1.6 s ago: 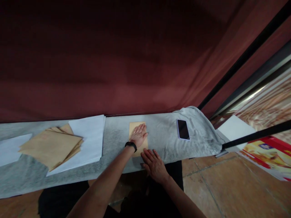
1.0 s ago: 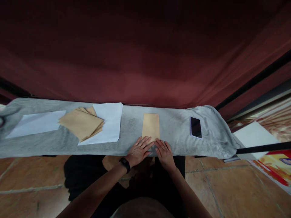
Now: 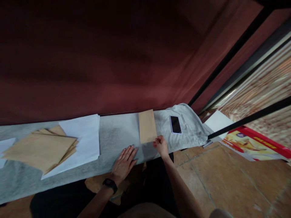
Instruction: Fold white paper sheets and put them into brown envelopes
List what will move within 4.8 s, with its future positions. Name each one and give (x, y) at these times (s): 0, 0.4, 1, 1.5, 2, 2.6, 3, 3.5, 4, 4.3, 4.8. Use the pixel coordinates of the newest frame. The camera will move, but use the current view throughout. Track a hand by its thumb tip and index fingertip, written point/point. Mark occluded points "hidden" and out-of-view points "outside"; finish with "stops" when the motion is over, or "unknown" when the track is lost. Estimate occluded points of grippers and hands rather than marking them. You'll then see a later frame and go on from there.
brown envelope: (147, 126) (159, 128) stops
white paper sheet: (83, 139) (83, 139) (83, 139) (83, 139) (83, 139) (81, 141) (89, 143) (124, 141) (127, 140) stops
left hand: (135, 160)/(137, 149) (135, 161)/(137, 150) (135, 161)/(137, 150) (107, 158)/(105, 147) (99, 155)/(95, 155) (93, 152)/(93, 155) (110, 152)/(112, 149) (142, 158)/(145, 155) (132, 152)/(132, 142) (127, 139)/(127, 130) (126, 129)/(126, 122)
right hand: (156, 139)/(156, 139) (168, 137)/(169, 137) (170, 137)/(170, 137) (153, 143)/(154, 136) (152, 144)/(155, 136) (152, 144)/(154, 136) (146, 143)/(146, 137) (141, 143)/(139, 143) (140, 140)/(140, 134) (128, 136)/(126, 131) (129, 125)/(130, 120)

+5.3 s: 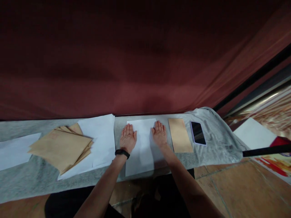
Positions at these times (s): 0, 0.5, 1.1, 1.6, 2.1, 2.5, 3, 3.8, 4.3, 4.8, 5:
white paper sheet: (144, 145) (144, 145) (144, 145) (144, 145) (144, 145) (144, 145) (144, 145) (144, 147) (145, 156) stops
left hand: (136, 133)/(132, 126) (142, 157)/(141, 146) (135, 163)/(131, 151) (142, 168)/(141, 155) (143, 146)/(142, 137) (134, 146)/(130, 137) (135, 173)/(140, 162) (129, 174)/(139, 164) (130, 183)/(136, 180) (126, 174)/(136, 167) (129, 165)/(133, 159)
right hand: (152, 130)/(155, 123) (147, 155)/(149, 144) (157, 158)/(160, 146) (154, 163)/(155, 151) (144, 145)/(144, 137) (153, 143)/(156, 133) (161, 158)/(160, 147) (162, 168)/(160, 157) (169, 170)/(160, 161) (166, 173)/(158, 168) (166, 164)/(160, 156)

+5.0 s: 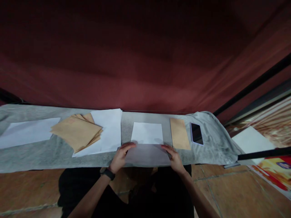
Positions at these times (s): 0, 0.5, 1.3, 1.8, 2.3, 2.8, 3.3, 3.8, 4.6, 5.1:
white paper sheet: (147, 145) (148, 139) (151, 125) (150, 139) (147, 142) (146, 142) (147, 143) (147, 141) (145, 135) (145, 133)
left hand: (132, 153)/(136, 148) (134, 145)/(134, 143) (133, 130)/(132, 133) (136, 131)/(135, 131) (136, 136)/(133, 128) (145, 144)/(143, 135) (131, 166)/(140, 155) (133, 160)/(135, 157) (132, 141)/(131, 144) (132, 137)/(130, 139)
right hand: (165, 156)/(160, 148) (163, 145)/(161, 144) (171, 130)/(169, 131) (168, 130)/(165, 130) (164, 135)/(163, 129) (149, 143)/(150, 134) (161, 153)/(157, 144) (166, 157)/(160, 153) (160, 138)/(160, 139) (159, 133)/(160, 134)

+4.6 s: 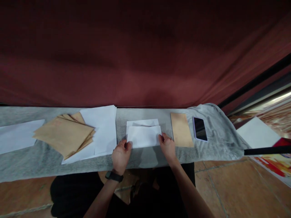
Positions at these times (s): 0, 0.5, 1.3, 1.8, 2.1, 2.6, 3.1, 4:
left hand: (129, 142)/(129, 144) (129, 138)/(127, 139) (129, 136)/(127, 137) (138, 134)/(136, 129) (146, 136)/(144, 127) (144, 138)/(144, 128) (142, 139)/(143, 130) (144, 130)/(142, 122)
right hand: (160, 137)/(161, 137) (159, 131)/(160, 131) (151, 130)/(152, 123) (145, 134)/(147, 125) (146, 134)/(146, 126) (153, 132)/(154, 125) (141, 131)/(141, 124) (147, 129)/(148, 121)

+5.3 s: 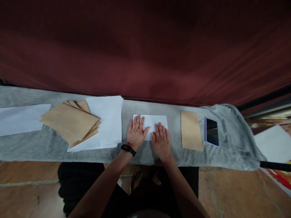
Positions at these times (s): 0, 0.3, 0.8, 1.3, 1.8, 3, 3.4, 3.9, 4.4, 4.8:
left hand: (148, 128)/(143, 118) (145, 129)/(141, 119) (153, 141)/(151, 129) (147, 142)/(147, 130) (149, 142)/(148, 131) (149, 143)/(150, 132) (154, 140)/(153, 129) (153, 134)/(152, 123) (150, 134)/(148, 123) (150, 134)/(148, 123)
right hand: (154, 135)/(156, 125) (160, 135)/(163, 126) (161, 135)/(165, 126) (151, 134)/(152, 125) (152, 130)/(154, 121) (154, 129)/(156, 121) (157, 130)/(160, 121) (157, 129)/(160, 121) (158, 129)/(160, 121) (163, 131)/(166, 123)

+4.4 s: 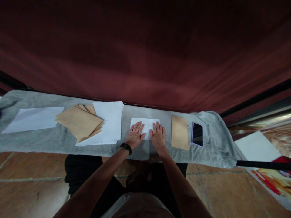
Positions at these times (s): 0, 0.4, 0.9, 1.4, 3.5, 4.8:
white paper sheet: (145, 129) (145, 129) (145, 129) (145, 129) (148, 135) (149, 134)
left hand: (145, 134)/(144, 125) (145, 134)/(144, 125) (144, 134)/(144, 126) (143, 135)/(143, 126) (141, 146)/(143, 138) (148, 137)/(148, 129)
right hand: (151, 131)/(154, 124) (156, 133)/(159, 126) (147, 137)/(148, 130) (153, 137)/(155, 130) unknown

